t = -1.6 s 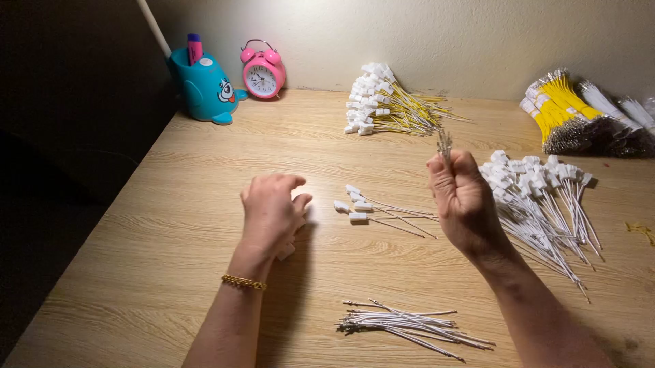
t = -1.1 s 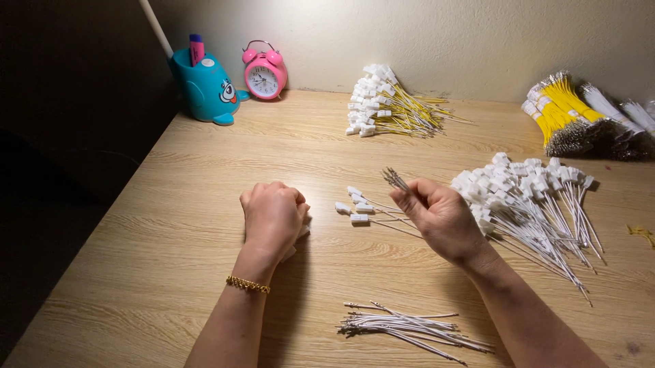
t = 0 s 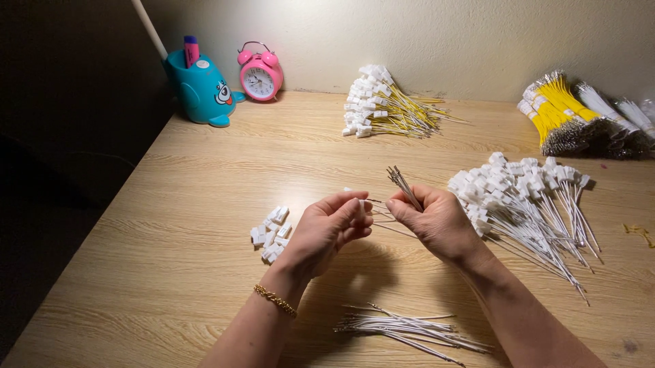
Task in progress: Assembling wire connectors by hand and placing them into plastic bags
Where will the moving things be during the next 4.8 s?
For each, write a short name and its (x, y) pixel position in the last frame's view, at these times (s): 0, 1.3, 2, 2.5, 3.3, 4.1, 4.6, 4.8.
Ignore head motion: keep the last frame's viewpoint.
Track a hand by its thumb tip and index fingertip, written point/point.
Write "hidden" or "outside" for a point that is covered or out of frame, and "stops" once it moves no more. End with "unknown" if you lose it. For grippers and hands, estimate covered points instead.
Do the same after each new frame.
bunch of white wires with metal tips: (410, 195) (402, 202) (396, 209) (404, 194) (395, 202) (393, 198) (410, 189) (423, 180)
white plastic connector: (365, 206) (359, 210) (353, 216) (349, 220) (350, 237) stops
left hand: (358, 202)/(365, 195) (373, 220)/(367, 200) (379, 222)/(373, 207) (374, 223)/(373, 212) (375, 200)/(377, 195) (370, 200)/(372, 193) (374, 231)/(371, 209) (375, 236)/(369, 238)
right hand: (389, 206)/(390, 207) (388, 214)/(392, 213) (384, 219)/(384, 222) (394, 202)/(389, 208) (379, 207)/(376, 216) (385, 201)/(389, 226) (398, 187)/(399, 204) (408, 180)/(405, 196)

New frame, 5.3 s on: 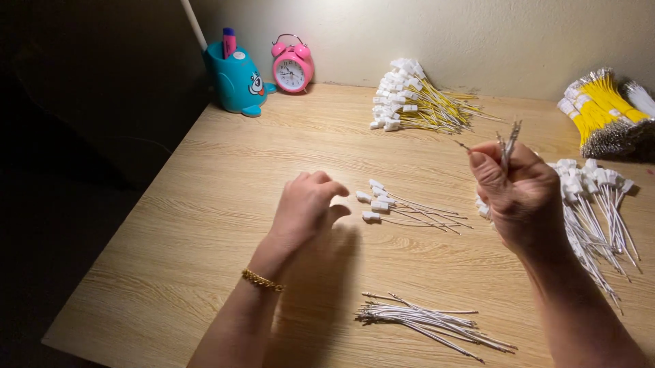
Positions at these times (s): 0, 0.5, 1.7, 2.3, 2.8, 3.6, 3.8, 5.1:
bunch of white wires with metal tips: (506, 162) (450, 181) (430, 195) (426, 197) (420, 202) (420, 200) (418, 200) (430, 196)
white plastic connector: hidden (372, 194) (388, 194) (392, 198) (396, 204) hidden hidden hidden
left hand: (349, 212)/(345, 194) (371, 197)/(370, 191) (381, 192)/(383, 183) (385, 196)/(389, 185) (390, 204)/(392, 194) (401, 195)/(400, 193) (398, 194)/(398, 196) (319, 199)/(313, 198)
right hand: (475, 159)/(472, 161) (428, 185)/(426, 186) (417, 203)/(416, 209) (414, 202)/(415, 206) (410, 205)/(410, 212) (414, 207)/(416, 224) (414, 207)/(411, 218) (419, 205)/(418, 209)

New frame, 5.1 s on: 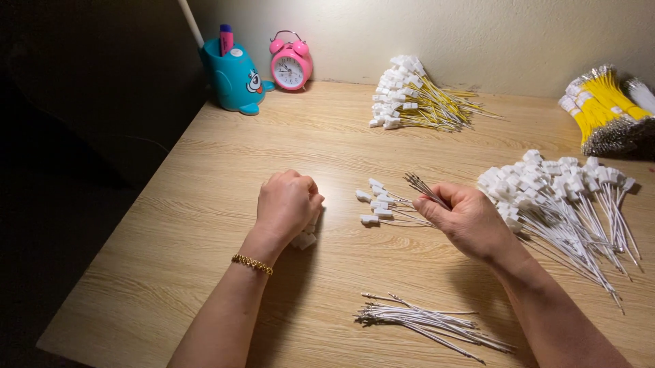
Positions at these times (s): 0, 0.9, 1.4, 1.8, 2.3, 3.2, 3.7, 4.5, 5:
bunch of white wires with metal tips: (432, 195) (434, 194) (425, 199) (423, 200) (480, 161) (418, 194) stops
left hand: (318, 198)/(312, 197) (391, 210)/(392, 196) (398, 210)/(399, 197) (403, 210)/(402, 200) (376, 219)/(380, 200) (317, 191)/(319, 178) (319, 204)/(318, 199) (409, 199)/(409, 194) (378, 180)/(382, 177)
right hand: (420, 205)/(420, 209) (422, 206)/(423, 211) (418, 208)/(416, 212) (414, 208)/(409, 210) (462, 161)/(453, 166) (413, 199)/(416, 205) stops

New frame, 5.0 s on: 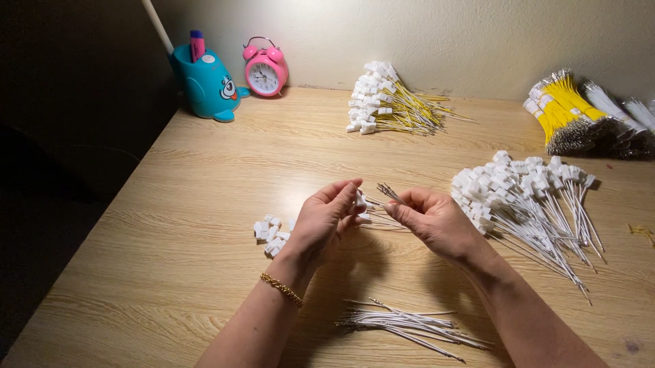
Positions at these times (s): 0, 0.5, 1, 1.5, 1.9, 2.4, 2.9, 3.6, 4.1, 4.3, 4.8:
bunch of white wires with metal tips: (396, 198) (406, 197) (407, 196) (409, 196) (406, 198) (404, 200) (405, 189) (390, 198) (413, 192) (411, 192) (408, 196)
white plastic connector: (359, 196) (361, 195) (365, 198) (364, 199) (371, 202) (378, 206) hidden hidden hidden hidden hidden
left hand: (354, 185)/(359, 182) (354, 183)/(359, 188) (355, 182)/(360, 196) (358, 184)/(361, 198) (364, 186)/(364, 200) (374, 191)/(371, 204) (299, 221)/(284, 207) (372, 203)/(374, 188) (364, 199)/(370, 193) stops
right hand: (388, 207)/(387, 209) (395, 206)/(393, 207) (396, 206)/(395, 208) (397, 206)/(397, 206) (398, 208)/(396, 209) (394, 211)/(390, 211) (397, 194)/(392, 196) (390, 204)/(385, 204) (393, 203)/(391, 201) (395, 201)/(394, 200) (394, 205)/(391, 205)

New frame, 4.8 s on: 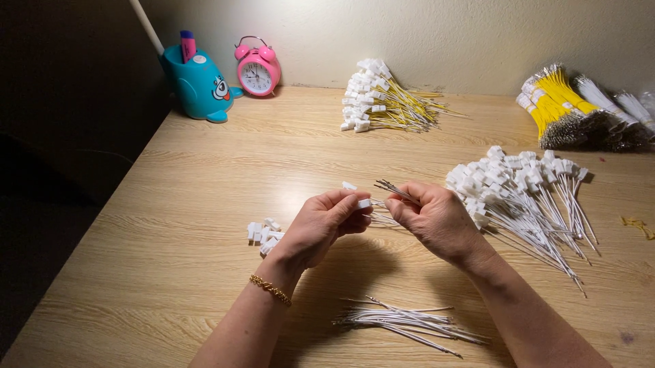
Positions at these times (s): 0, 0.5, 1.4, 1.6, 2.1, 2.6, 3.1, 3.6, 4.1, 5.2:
bunch of white wires with metal tips: (403, 194) (399, 197) (395, 201) (391, 199) (400, 184) (381, 198) (380, 200) (379, 201) (387, 194) (412, 189)
white plastic connector: hidden hidden hidden hidden hidden hidden (287, 208) hidden hidden (359, 197)
left hand: (358, 195)/(368, 193) (362, 194)/(367, 195) (366, 194)/(369, 196) (365, 195)/(367, 191) (268, 221)/(277, 214) (270, 229)/(282, 228) (285, 209)/(290, 203) (367, 200)/(370, 199) (367, 200)/(370, 200) (355, 198)/(357, 192)
right hand: (389, 204)/(387, 203) (389, 206)/(385, 204) (383, 207)/(382, 209) (386, 207)/(380, 208) (392, 188)/(385, 191) (382, 199)/(383, 219) (385, 202)/(383, 214) (385, 205)/(381, 207) (382, 206)/(382, 207) (398, 200)/(396, 200)

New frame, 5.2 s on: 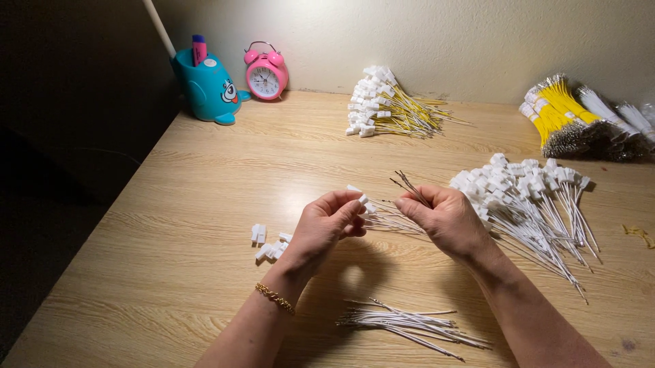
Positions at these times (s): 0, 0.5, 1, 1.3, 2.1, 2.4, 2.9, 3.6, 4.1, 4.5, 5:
bunch of white wires with metal tips: (417, 193) (411, 198) (406, 202) (403, 204) (396, 207) (390, 199) (394, 192) (390, 200) (398, 199) (402, 201) (403, 203)
white plastic connector: (363, 200) (368, 205) (372, 209) (373, 212) (375, 213) (371, 222) (366, 237) (366, 237) (366, 237) (366, 237) hidden
white plastic connector: hidden hidden hidden hidden hidden hidden hidden hidden (372, 211) (360, 199) (367, 203)
left hand: (360, 202)/(361, 196) (365, 206)/(366, 198) (367, 211)/(369, 201) (368, 211)/(370, 203) (371, 212)/(372, 205) (341, 211)/(342, 187) (295, 239)/(291, 236) (375, 202)/(377, 203) (370, 204)/(375, 200) (353, 196)/(356, 191) (359, 200)/(358, 196)
right hand: (402, 204)/(400, 204) (398, 212)/(396, 214) (399, 214)/(397, 217) (397, 213)/(397, 217) (391, 213)/(388, 218) (390, 207)/(385, 210) (396, 201)/(390, 204) (387, 208)/(388, 218) (390, 207)/(387, 210) (393, 212)/(393, 218) (397, 210)/(395, 216)

